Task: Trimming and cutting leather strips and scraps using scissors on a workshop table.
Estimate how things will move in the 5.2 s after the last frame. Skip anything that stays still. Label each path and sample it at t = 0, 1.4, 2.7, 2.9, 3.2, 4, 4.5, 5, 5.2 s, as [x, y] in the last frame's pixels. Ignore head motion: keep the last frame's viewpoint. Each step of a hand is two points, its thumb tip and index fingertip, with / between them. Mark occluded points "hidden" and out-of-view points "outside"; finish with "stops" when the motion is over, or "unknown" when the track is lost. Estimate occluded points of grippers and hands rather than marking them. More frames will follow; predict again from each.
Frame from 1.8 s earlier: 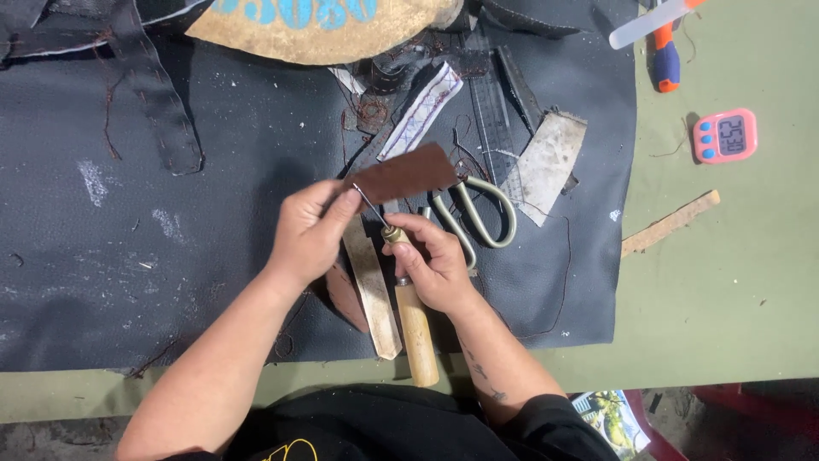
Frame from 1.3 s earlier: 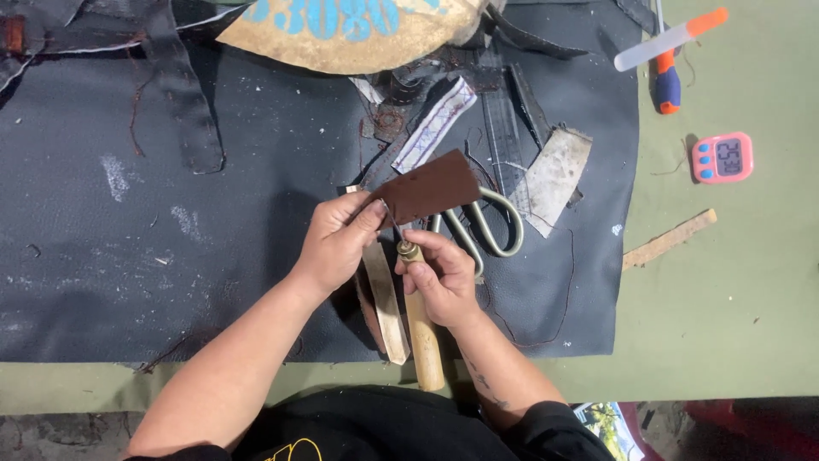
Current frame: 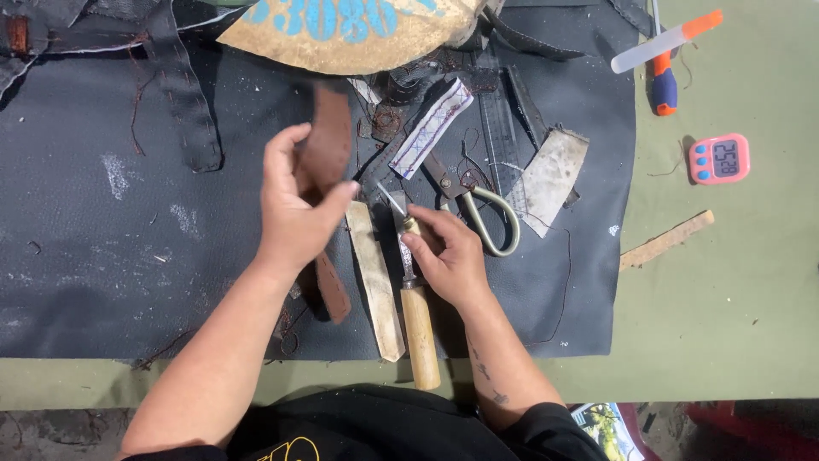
brown leather strip: [322, 166] [274, 164] [340, 180] [332, 184] [333, 194] [342, 202] [339, 207] [344, 202] [344, 200]
wooden-handled awl: [409, 225] [333, 288] stops
large metal scissors: [458, 196] [427, 262] [402, 293] [392, 297] [384, 298] [374, 303] stops
left hand: [348, 187]/[311, 131] [246, 134]/[257, 134] [306, 182]/[318, 178] [296, 191]/[315, 182] [295, 199]/[313, 191] [311, 224]/[322, 229] [310, 220]/[320, 225] stops
right hand: [406, 234]/[413, 210] [441, 317]/[401, 250] [448, 328]/[391, 303] [439, 335]/[387, 304] [434, 339]/[384, 307] [396, 331]/[373, 327] [366, 303]/[366, 318] [358, 319]/[366, 325] [357, 321]/[365, 323]

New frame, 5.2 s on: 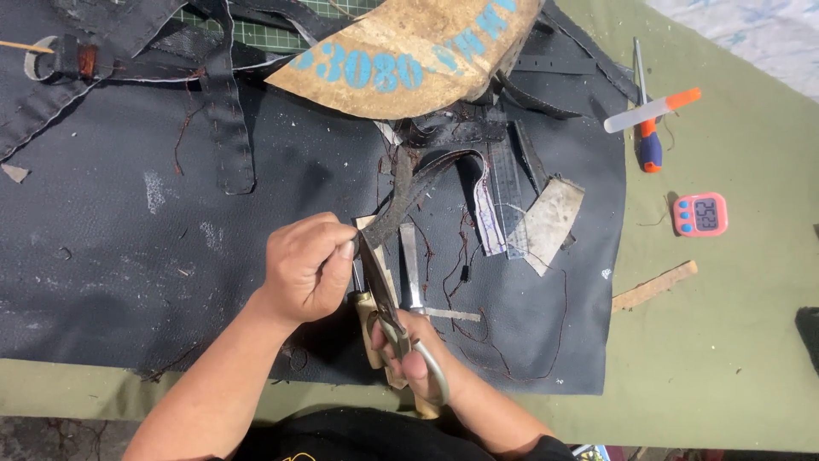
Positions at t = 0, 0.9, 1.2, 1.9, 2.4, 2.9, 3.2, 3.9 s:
brown leather strip: [377, 230] [381, 246] [385, 296] [351, 226] [347, 236] [355, 229] [363, 230] [346, 229]
large metal scissors: [394, 328] [392, 336] [402, 326] [405, 316] [402, 318] [403, 320] [403, 322] [460, 287]
left hand: [347, 242]/[351, 252] [350, 254]/[352, 266] [372, 272]/[368, 289] [332, 211]/[344, 210] [338, 226]/[343, 224] [336, 218]/[348, 221] [342, 226]/[353, 227] [334, 207]/[349, 215]
right hand: [370, 346]/[376, 349] [367, 343]/[375, 357] [416, 363]/[382, 349] [443, 352]/[386, 339] [436, 354]/[383, 340] [439, 357]/[385, 342] [386, 322]/[381, 339] [524, 358]/[431, 318]

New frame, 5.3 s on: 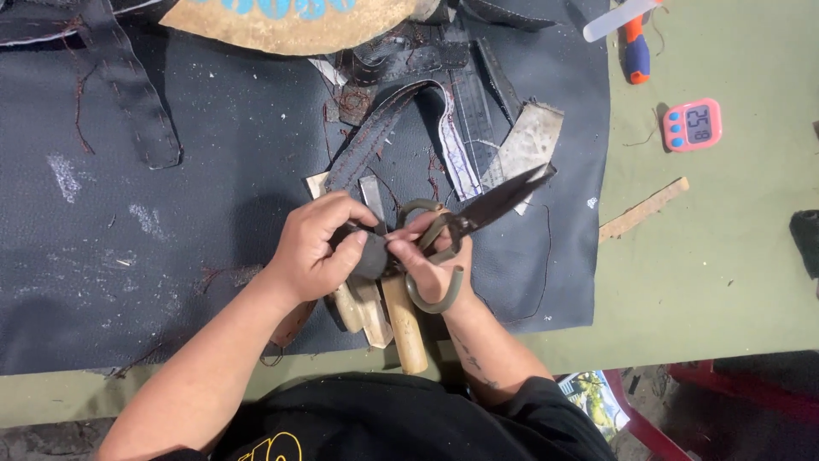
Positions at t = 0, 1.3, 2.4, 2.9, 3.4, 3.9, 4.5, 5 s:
brown leather strip: [366, 252] [435, 214] [261, 144] [279, 152] [280, 158] [295, 170] [297, 183] [304, 181]
large metal scissors: [456, 228] [508, 200] [391, 261] [390, 259] [388, 260] [395, 271] stops
left hand: [364, 234]/[377, 223] [393, 254]/[394, 221] [263, 166]/[276, 165] [266, 175]/[279, 191] [278, 175]/[290, 189] [298, 190]/[309, 202] [299, 205]/[304, 217] [302, 203]/[307, 213]
right hand: [391, 240]/[407, 228] [455, 202]/[459, 202] [411, 328]/[372, 270] [418, 325]/[376, 268] [419, 330]/[375, 272] [435, 325]/[378, 279] [416, 328]/[391, 295] [426, 332]/[381, 283]

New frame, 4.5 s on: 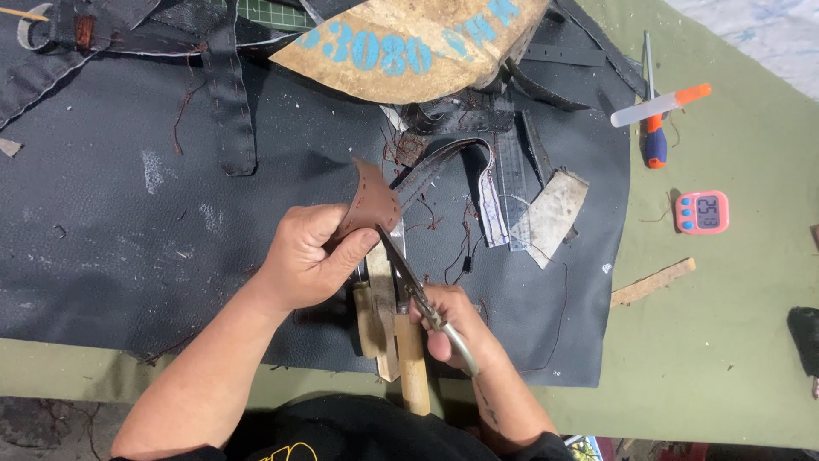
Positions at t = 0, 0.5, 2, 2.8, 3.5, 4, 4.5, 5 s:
brown leather strip: [367, 209] [370, 207] [370, 211] [354, 176] [370, 187] [371, 187] [371, 196] [333, 159]
large metal scissors: [429, 310] [427, 307] [425, 304] [425, 298] [426, 300] [426, 298] [426, 303] [510, 277]
left hand: [365, 228]/[366, 239] [366, 227]/[367, 236] [372, 226]/[380, 227] [342, 196]/[347, 203] [354, 206]/[354, 226] [353, 207]/[353, 227] [363, 209]/[372, 223] [332, 177]/[339, 198]
right hand: [445, 359]/[417, 326] [456, 363]/[410, 313] [460, 369]/[409, 312] [459, 362]/[407, 307] [455, 359]/[408, 308] [458, 361]/[409, 310] [457, 367]/[405, 308] [521, 339]/[439, 283]

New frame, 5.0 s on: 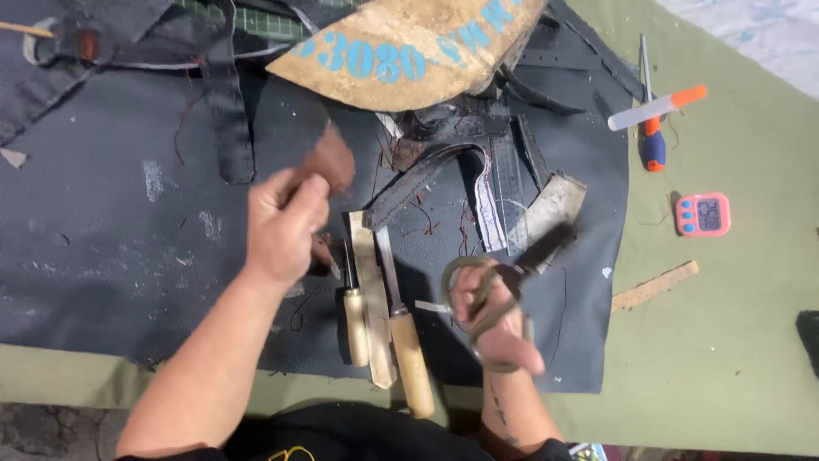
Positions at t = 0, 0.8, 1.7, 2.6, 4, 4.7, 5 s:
brown leather strip: [326, 169] [382, 213] [422, 249] [434, 262] [341, 169] [361, 190] [360, 191]
large metal scissors: [507, 282] [445, 229] [446, 227] [446, 227] [439, 294] [420, 304] [420, 305]
left hand: [325, 186]/[333, 207] [387, 224]/[402, 238] [411, 274]/[393, 291] [416, 288]/[419, 264] [331, 191]/[334, 201] [340, 204]/[335, 231] [338, 204]/[331, 232]
right hand: [518, 344]/[437, 289] [449, 250]/[473, 227] [441, 257]/[439, 253] [474, 252]/[484, 236] [464, 353]/[411, 289] [464, 363]/[400, 311] [463, 362]/[400, 310]

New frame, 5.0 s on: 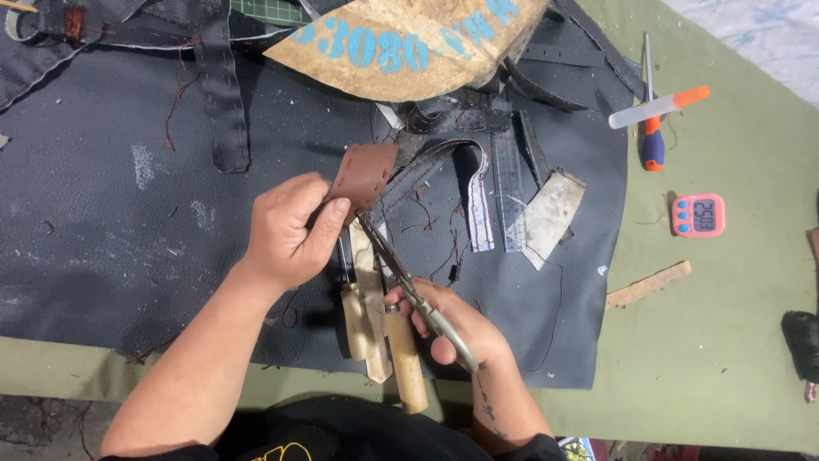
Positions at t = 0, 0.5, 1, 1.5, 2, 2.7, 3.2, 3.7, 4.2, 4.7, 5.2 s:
brown leather strip: [360, 181] [359, 177] [365, 181] [373, 191] [374, 196] [372, 197] [375, 206] [354, 189] [366, 197] stops
left hand: [337, 193]/[329, 222] [338, 194]/[327, 223] [342, 192]/[334, 227] [351, 200]/[357, 234] [350, 210]/[356, 241] [347, 215]/[353, 243] [349, 229]/[355, 253] [352, 220]/[347, 233] [358, 225]/[342, 240] [359, 231]/[360, 233] [367, 229]/[366, 232]
right hand: [461, 359]/[395, 304] [462, 356]/[396, 302] [464, 363]/[396, 307] [449, 364]/[410, 328] [421, 349]/[405, 328] [428, 360]/[407, 326] [415, 346]/[410, 333] [436, 352]/[391, 308] [447, 360]/[386, 301] [440, 356]/[401, 318] [443, 359]/[395, 309]

